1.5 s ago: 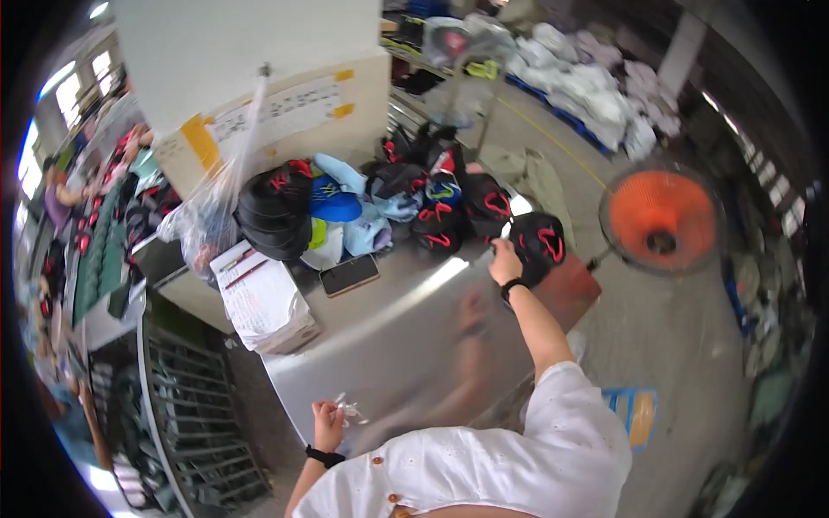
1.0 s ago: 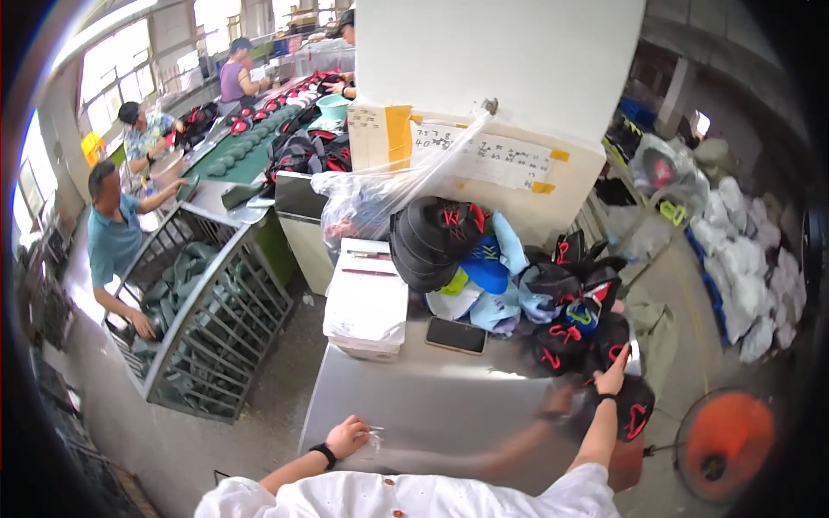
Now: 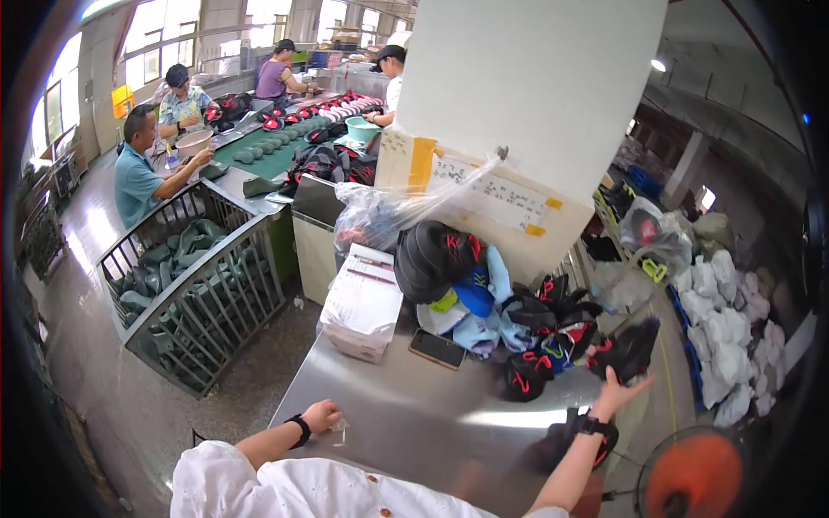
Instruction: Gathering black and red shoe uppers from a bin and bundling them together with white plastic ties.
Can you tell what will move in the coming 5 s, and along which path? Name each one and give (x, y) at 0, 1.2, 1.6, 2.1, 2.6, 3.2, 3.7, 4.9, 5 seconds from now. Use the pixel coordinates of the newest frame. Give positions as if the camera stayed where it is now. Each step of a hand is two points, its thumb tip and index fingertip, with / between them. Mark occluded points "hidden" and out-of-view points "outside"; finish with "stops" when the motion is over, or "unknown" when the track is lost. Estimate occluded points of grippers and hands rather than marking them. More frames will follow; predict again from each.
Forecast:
black and red shoe upper: (626, 351) (112, 268) (150, 238) (206, 196) (229, 169) (236, 177) (232, 174) stops
black and red shoe upper: hidden (226, 254) (256, 245) (286, 197) (293, 163) (294, 163) (299, 156) (276, 156) (279, 156)
white plastic ties: (341, 429) (111, 331) (135, 293) (187, 236) (214, 199) (222, 203) (216, 199) (222, 187) (222, 191)
black thread snips: hidden (240, 312) (258, 309) (289, 239) (299, 195) (301, 188) (306, 177) (278, 177) (276, 182)
left hand: (339, 417)/(338, 416) (103, 307)/(111, 304) (128, 268)/(137, 260) (182, 215)/(188, 215) (209, 183)/(217, 183) (220, 187)/(224, 188) (215, 182)/(219, 184) (227, 177)/(227, 173) (228, 182)/(227, 176)
right hand: (611, 370)/(653, 373) (254, 296)/(249, 300) (274, 286)/(270, 279) (303, 223)/(303, 219) (310, 180)/(312, 175) (310, 174)/(315, 170) (313, 165)/(317, 161) (278, 167)/(287, 163) (277, 172)/(286, 168)

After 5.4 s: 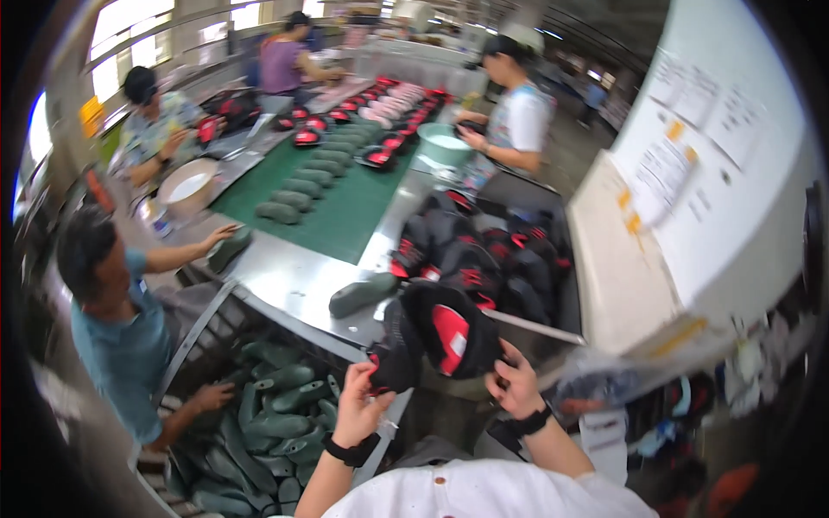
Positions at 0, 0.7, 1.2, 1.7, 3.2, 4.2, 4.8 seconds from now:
black and red shoe upper: (396, 347) (490, 436) (501, 480) (494, 487) (611, 447) outside outside
black and red shoe upper: (453, 332) (545, 430) (571, 467) (566, 470) (617, 458) outside hidden
white plastic ties: (402, 440) (447, 495) outside outside (571, 434) outside outside
black thread snips: (501, 382) (539, 493) outside outside (561, 510) outside hidden
left hand: (394, 395)/(383, 369) (465, 475)/(469, 450) (460, 515)/(466, 505) (456, 514)/(467, 493) (536, 490)/(569, 477) outside outside
right hand: (501, 364)/(493, 339) (554, 477)/(561, 450) outside/(566, 491) outside/(567, 488) (589, 498)/(584, 490) outside unknown

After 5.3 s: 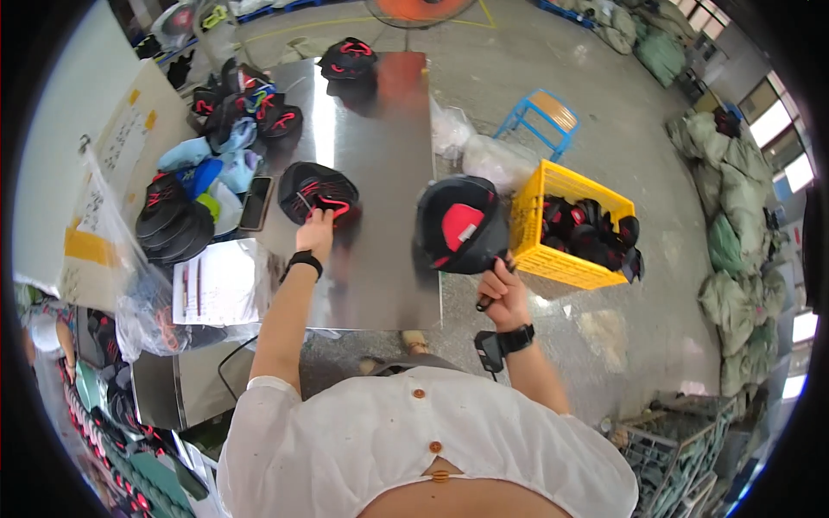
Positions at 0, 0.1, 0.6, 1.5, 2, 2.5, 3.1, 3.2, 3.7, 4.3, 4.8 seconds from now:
black and red shoe upper: (461, 225) (455, 221) (380, 234) (327, 281) (320, 280) (305, 279) (292, 270) (287, 275) (261, 289) (241, 333) (231, 336)
white plastic ties: hidden hidden hidden (320, 333) (288, 275) (303, 310) (260, 337) (257, 326) (256, 324) (248, 357) (235, 373)
black thread snips: (492, 290) (486, 289) (436, 275) (379, 274) (358, 298) (355, 300) (343, 286) (338, 294) (315, 312) (291, 341) (284, 346)
left hand: (326, 225)/(327, 213) (319, 227)/(321, 213) (379, 275)/(372, 255) (276, 305)/(290, 295) (292, 295)/(288, 283) (310, 328)/(308, 319) (252, 340)/(247, 337) (260, 337)/(252, 329) (274, 345)/(248, 322) (252, 360)/(241, 356) (217, 366)/(213, 365)
right hand: (503, 258)/(509, 255) (492, 258)/(499, 250) (422, 248)/(415, 234) (349, 283)/(340, 259) (329, 301)/(330, 281) (330, 292)/(333, 289) (314, 284)/(317, 268) (309, 286)/(313, 276) (288, 303)/(297, 299) (268, 341)/(273, 339) (258, 344)/(267, 342)

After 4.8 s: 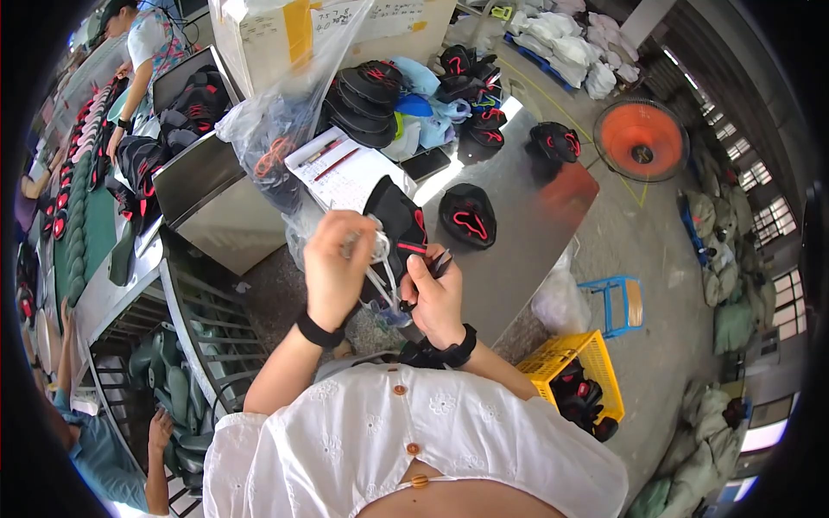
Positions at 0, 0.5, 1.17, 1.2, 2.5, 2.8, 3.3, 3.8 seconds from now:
black and red shoe upper: (395, 227) (397, 232) (404, 233) (406, 233) (572, 310) (597, 340) (604, 300) (599, 154)
white plastic ties: (378, 253) (396, 281) hidden hidden (438, 298) (426, 213) stops
black thread snips: (430, 276) (434, 278) (437, 277) (440, 276) (567, 357) (596, 374) hidden hidden
left hand: (366, 231)/(368, 227) (394, 292)/(391, 291) (374, 279)/(375, 276) (367, 277)/(369, 274) (454, 288)/(452, 270) (445, 230)/(449, 214) (441, 227)/(447, 218) (447, 234)/(453, 229)
right hand: (414, 255)/(415, 260) (420, 260)/(418, 259) (425, 256)/(426, 256) (429, 253)/(429, 254) (573, 341)/(576, 335) (596, 366)/(598, 360) (607, 327)/(614, 317) (611, 183)/(613, 176)

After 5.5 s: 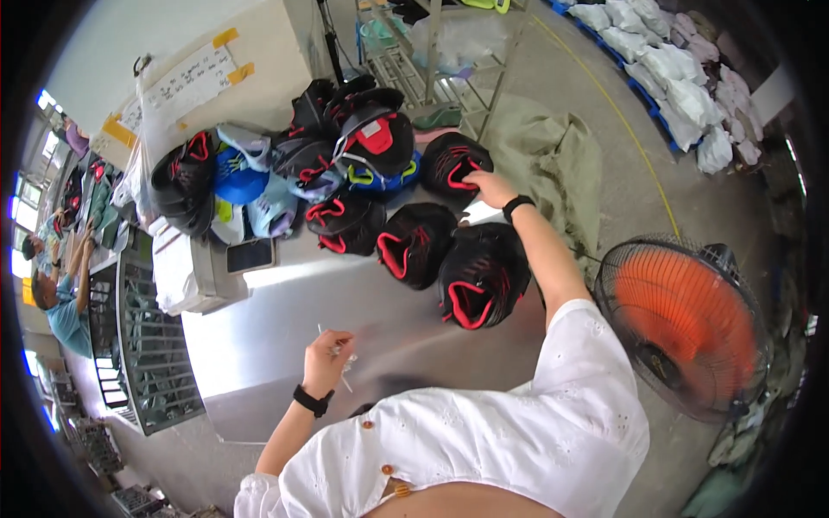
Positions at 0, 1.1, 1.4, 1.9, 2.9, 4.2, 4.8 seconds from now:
white plastic ties: (339, 359) (415, 456) (440, 457) (541, 381) hidden hidden hidden
left hand: (347, 343)/(348, 340) (422, 455)/(428, 443) (440, 460)/(444, 450) (305, 412)/(298, 391) (315, 417)/(301, 381) (333, 479)/(346, 474) outside/(332, 507)
right hand: (476, 193)/(465, 178) (412, 469)/(431, 458) (443, 457)/(450, 454) (537, 385)/(538, 384) (426, 470)/(423, 470) outside unknown

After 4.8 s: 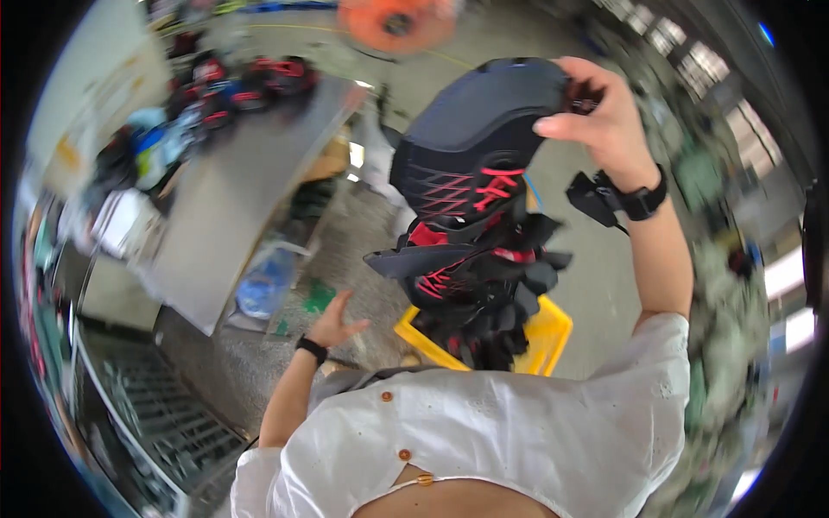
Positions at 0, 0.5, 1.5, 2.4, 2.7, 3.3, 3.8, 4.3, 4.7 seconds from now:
bundle of black and red shoe uppers: (477, 207) (216, 155) (216, 153) (227, 243) (215, 237) (209, 173) (213, 198) (221, 208) (208, 203)
left hand: (362, 323)/(350, 294) (255, 262)/(232, 253) (219, 174)/(197, 194) (189, 234)/(176, 232) (188, 233)/(164, 219) (211, 195)/(203, 172) (248, 232)/(254, 217) (246, 296)/(216, 288) (189, 297)/(164, 295)
right hand: (540, 128)/(541, 88) (147, 81)/(154, 61) (171, 36)/(180, 31) (192, 180)/(188, 186) (239, 296)/(217, 296) (259, 184)/(254, 171) (260, 199)/(249, 174) (227, 212)/(228, 190) (225, 230)/(217, 200)

